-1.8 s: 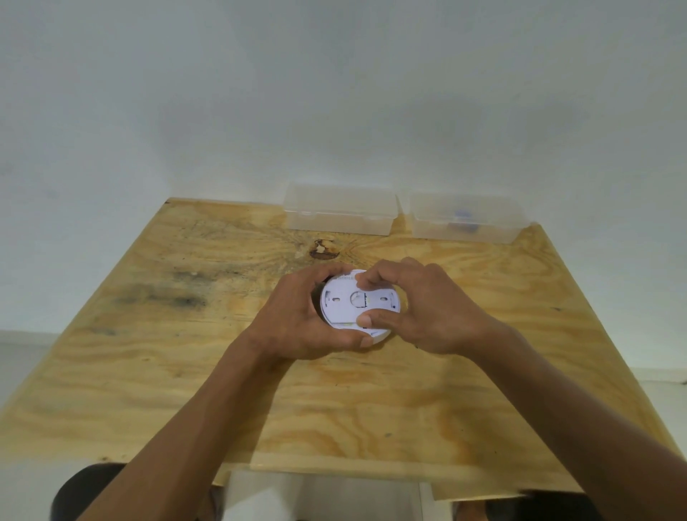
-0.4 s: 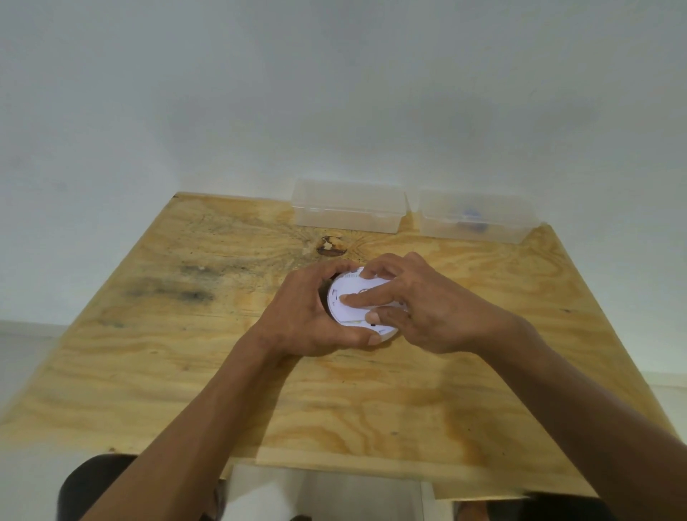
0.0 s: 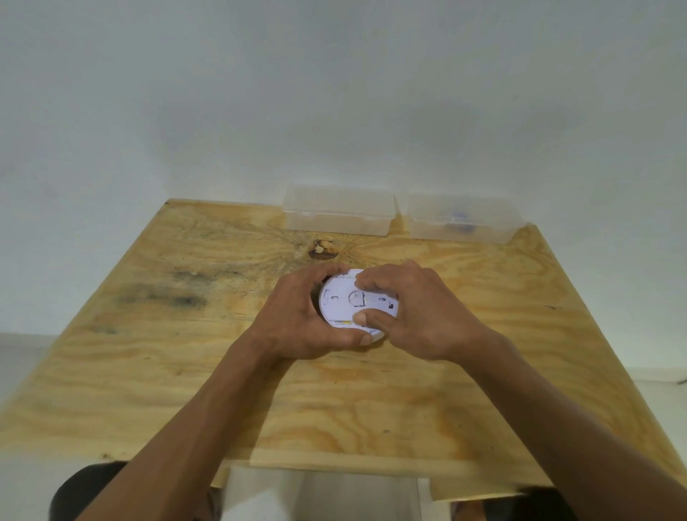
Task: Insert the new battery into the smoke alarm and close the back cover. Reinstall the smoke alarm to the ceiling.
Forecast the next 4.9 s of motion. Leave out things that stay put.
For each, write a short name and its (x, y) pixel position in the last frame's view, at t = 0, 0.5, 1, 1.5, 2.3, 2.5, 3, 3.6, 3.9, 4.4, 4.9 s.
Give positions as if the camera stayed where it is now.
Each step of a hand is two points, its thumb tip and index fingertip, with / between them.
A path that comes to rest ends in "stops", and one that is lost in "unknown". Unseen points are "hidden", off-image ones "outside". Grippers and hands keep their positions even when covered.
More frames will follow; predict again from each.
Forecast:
round white smoke alarm: (355, 307) (356, 308) (358, 305) (371, 269) (399, 261) (398, 261) (393, 260) (393, 257) (394, 253) stops
left hand: (376, 335)/(360, 274) (365, 355)/(354, 271) (346, 326)/(343, 276) (338, 264)/(358, 247) (375, 267)/(371, 242) (378, 270)/(369, 240) (374, 268)/(365, 240) (368, 265)/(363, 237) (367, 261)/(365, 232) stops
right hand: (355, 312)/(355, 274) (366, 309)/(356, 286) (358, 347)/(362, 285) (400, 269)/(393, 258) (435, 263)/(419, 259) (433, 265)/(417, 260) (427, 261)/(413, 257) (428, 259)/(412, 254) (428, 257)/(415, 252) (422, 265)/(420, 248) (423, 262)/(419, 248)

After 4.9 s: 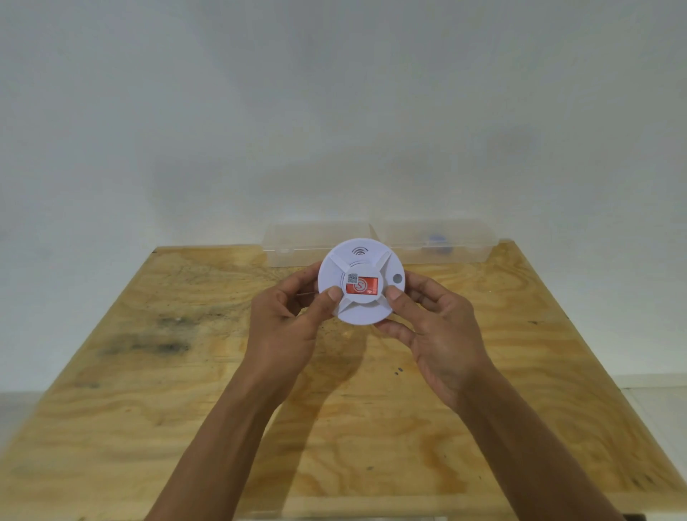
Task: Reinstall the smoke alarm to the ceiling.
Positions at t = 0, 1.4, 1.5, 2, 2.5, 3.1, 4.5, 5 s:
round white smoke alarm: (361, 281) (366, 279) (367, 280) (358, 264) (350, 262) outside hidden hidden
left hand: (338, 292)/(335, 265) (343, 290)/(337, 260) (343, 290)/(337, 258) (329, 278)/(323, 244) (329, 273)/(321, 244) outside unknown
right hand: (390, 291)/(386, 277) (396, 289)/(395, 273) (397, 290)/(396, 273) (391, 273)/(392, 248) (376, 269)/(380, 238) outside unknown

